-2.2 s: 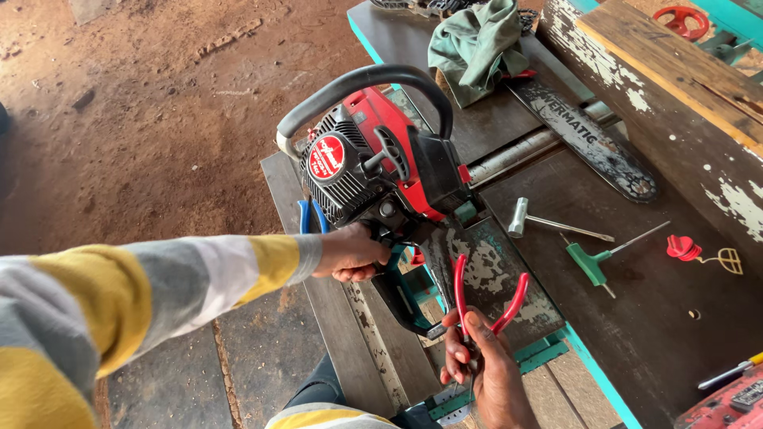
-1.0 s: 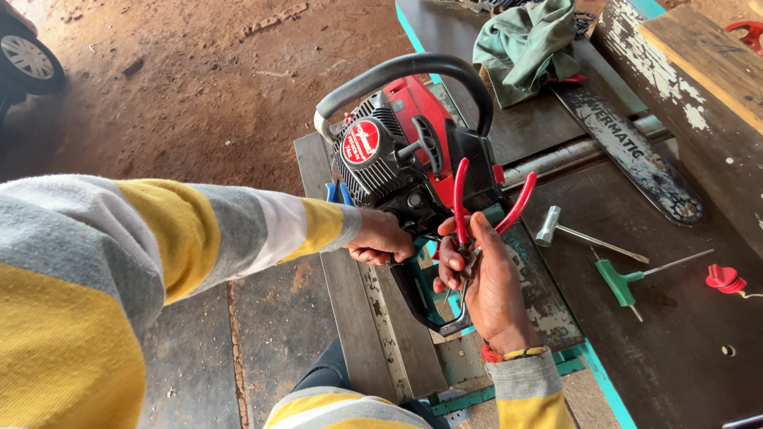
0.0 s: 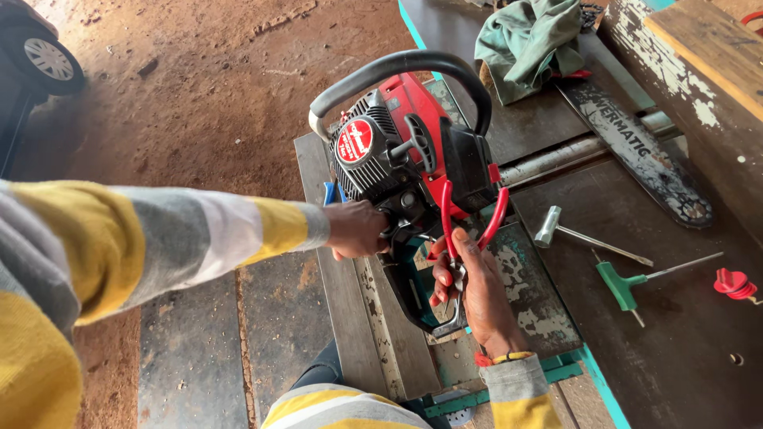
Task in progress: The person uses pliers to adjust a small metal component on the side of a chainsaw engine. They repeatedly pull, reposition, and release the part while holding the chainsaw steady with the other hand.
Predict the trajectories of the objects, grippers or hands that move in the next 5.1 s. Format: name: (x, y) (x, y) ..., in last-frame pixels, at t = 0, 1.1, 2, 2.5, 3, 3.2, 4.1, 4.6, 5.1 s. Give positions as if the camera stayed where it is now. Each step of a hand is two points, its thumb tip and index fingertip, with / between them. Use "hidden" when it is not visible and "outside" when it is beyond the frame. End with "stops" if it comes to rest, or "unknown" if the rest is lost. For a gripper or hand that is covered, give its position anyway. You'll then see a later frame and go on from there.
red-handled pliers: (465, 238) (491, 218) (472, 207) (402, 172) (363, 191) (353, 191) (362, 186) (371, 195) (401, 187)
left hand: (395, 250)/(386, 243) (366, 257)/(390, 240) (394, 283)/(407, 285) (391, 277)/(406, 289) (399, 273)/(407, 288) (401, 269)/(416, 280) (391, 269)/(401, 279) (378, 275)/(398, 246) (368, 281)/(393, 253)
right hand: (463, 234)/(436, 256) (466, 229)/(466, 202) (461, 207)/(475, 183) (396, 152)/(438, 122) (346, 176)/(386, 160) (336, 189)/(363, 156) (345, 154)/(369, 170) (365, 152)/(394, 175) (406, 136)/(431, 165)

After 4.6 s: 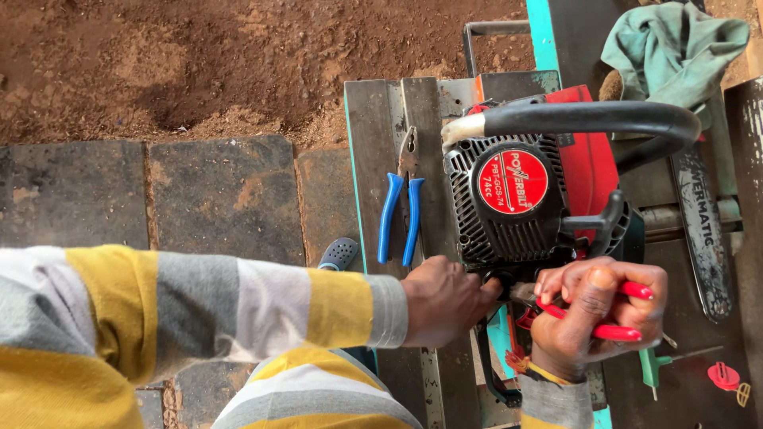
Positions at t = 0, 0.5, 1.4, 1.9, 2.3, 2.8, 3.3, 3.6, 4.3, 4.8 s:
red-handled pliers: (578, 307) (644, 334) outside (666, 403) (634, 356) (617, 346) (616, 356) (615, 363) (623, 365) (627, 366)
left hand: (463, 316)/(483, 283) (458, 326)/(475, 288) (505, 310)/(479, 307) (501, 300)/(493, 299) (519, 282)/(515, 282) (520, 286)/(517, 289) (507, 292)/(501, 291) (485, 296)/(482, 296) (507, 315)/(474, 259) (510, 313)/(481, 261)
right hand: (609, 267)/(600, 282) (725, 318)/(683, 318) outside/(725, 416) (746, 407)/(700, 381) (704, 359)/(673, 336) (683, 349)/(652, 330) (682, 351)/(651, 333) (680, 358)/(649, 337) (692, 363)/(654, 335) (700, 367)/(661, 337)

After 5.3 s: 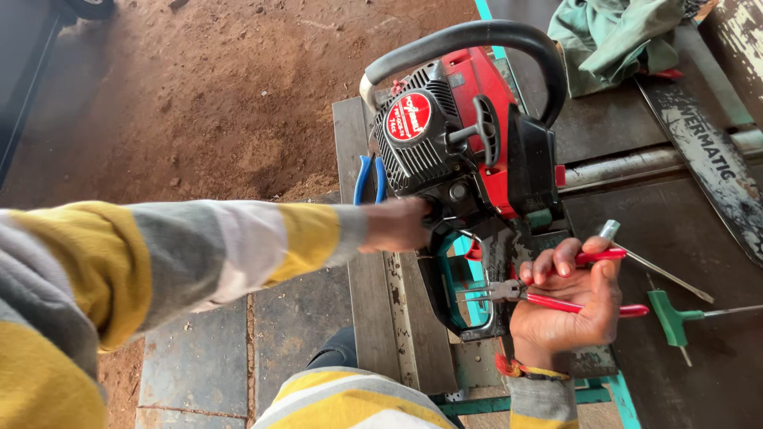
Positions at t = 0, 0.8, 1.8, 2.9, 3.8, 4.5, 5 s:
red-handled pliers: (557, 287) (464, 209) (413, 200) (405, 206) (417, 191) (431, 223) (429, 259)
left hand: (413, 235)/(436, 210) (412, 246)/(433, 240) (384, 234)/(417, 263) (385, 243)/(409, 265) (329, 207)/(343, 197) (365, 196)/(372, 187) (361, 182)/(371, 177)
right hand: (611, 266)/(587, 250) (470, 179)/(505, 175) (399, 165)/(458, 194) (406, 166)/(447, 203) (436, 145)/(456, 181) (462, 183)/(478, 222) (458, 249)/(476, 267)

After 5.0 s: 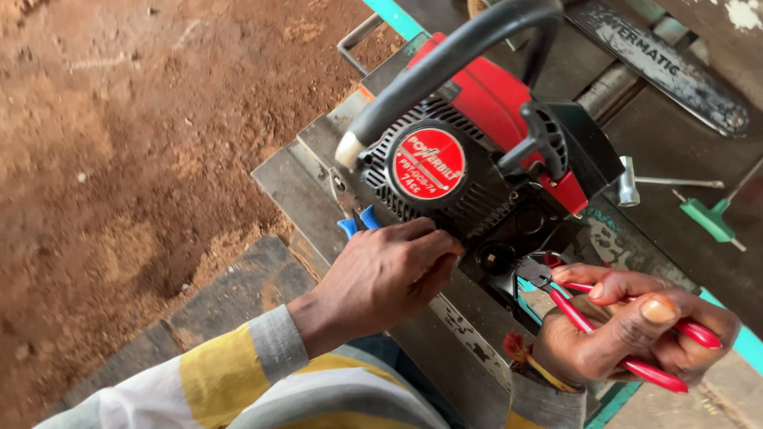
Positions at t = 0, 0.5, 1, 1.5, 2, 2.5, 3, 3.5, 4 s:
red-handled pliers: (610, 315) (629, 329) (625, 381) (561, 421) outside (558, 387) (552, 365) (547, 318) (558, 285)
left hand: (451, 266)/(454, 253) (504, 243)/(517, 235) (521, 253)/(528, 248) (527, 273)/(541, 276) (511, 292)/(576, 319) (472, 333)/(702, 422) (488, 317)/(675, 407) (486, 303)/(602, 332) (475, 292)/(617, 314)
right hand: (679, 303)/(658, 295) (707, 335)/(677, 318) (725, 420)/(683, 392) outside outside (640, 423)/(604, 398) (568, 316)/(581, 350) (515, 322)/(599, 320) (502, 260)/(612, 268)

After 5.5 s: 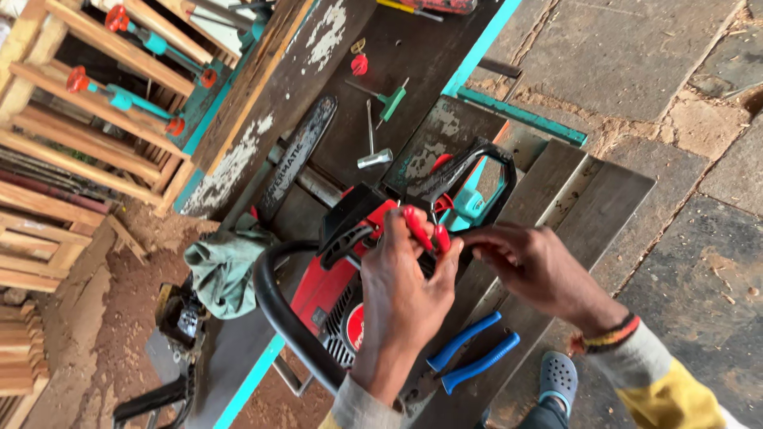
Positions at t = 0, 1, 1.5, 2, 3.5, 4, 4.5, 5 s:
red-handled pliers: (423, 234) (401, 236) (405, 240) (413, 260) (414, 211) (467, 155) (465, 149) (402, 130)
left hand: (459, 241)/(428, 223) (440, 241)/(408, 224) (438, 245)/(407, 222) (446, 271)/(414, 235) (475, 221)/(412, 175) (459, 162)/(455, 160) (491, 176)/(467, 160) (448, 247)/(420, 241)
right hand: (479, 252)/(463, 237) (488, 210)/(472, 197) (470, 226)/(452, 216) (464, 233)/(453, 224) (449, 261)/(426, 205) (444, 182)/(450, 173) (450, 174)/(454, 161) (401, 160)/(395, 148)

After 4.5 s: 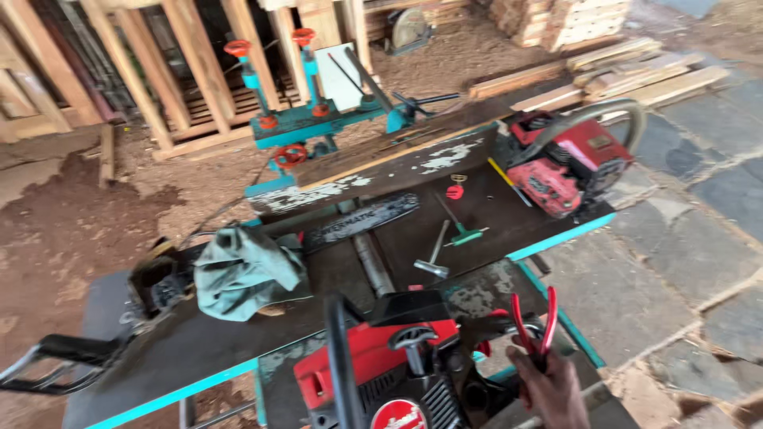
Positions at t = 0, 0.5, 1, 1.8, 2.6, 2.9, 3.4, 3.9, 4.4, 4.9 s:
red-handled pliers: (535, 336) (495, 289) (491, 312) (480, 326) (481, 319) (481, 317) (487, 316) (479, 321) (481, 319) (496, 304)
left hand: (554, 376)/(532, 345) (467, 413)/(441, 389) (522, 406)/(516, 423) (510, 423)/outside (482, 342)/(486, 350) (483, 348)/(492, 366) (483, 357)/(485, 375) (475, 356)/(479, 374) (499, 403)/(450, 390) (504, 374)/(499, 382)
right hand: (515, 350)/(517, 338) (484, 312)/(478, 297) (498, 338)/(482, 316) (491, 345)/(479, 317) (492, 340)/(473, 312) (493, 336)/(474, 311) (498, 335)/(478, 308) (495, 337)/(474, 309) (495, 335)/(474, 310) (509, 315)/(482, 315)

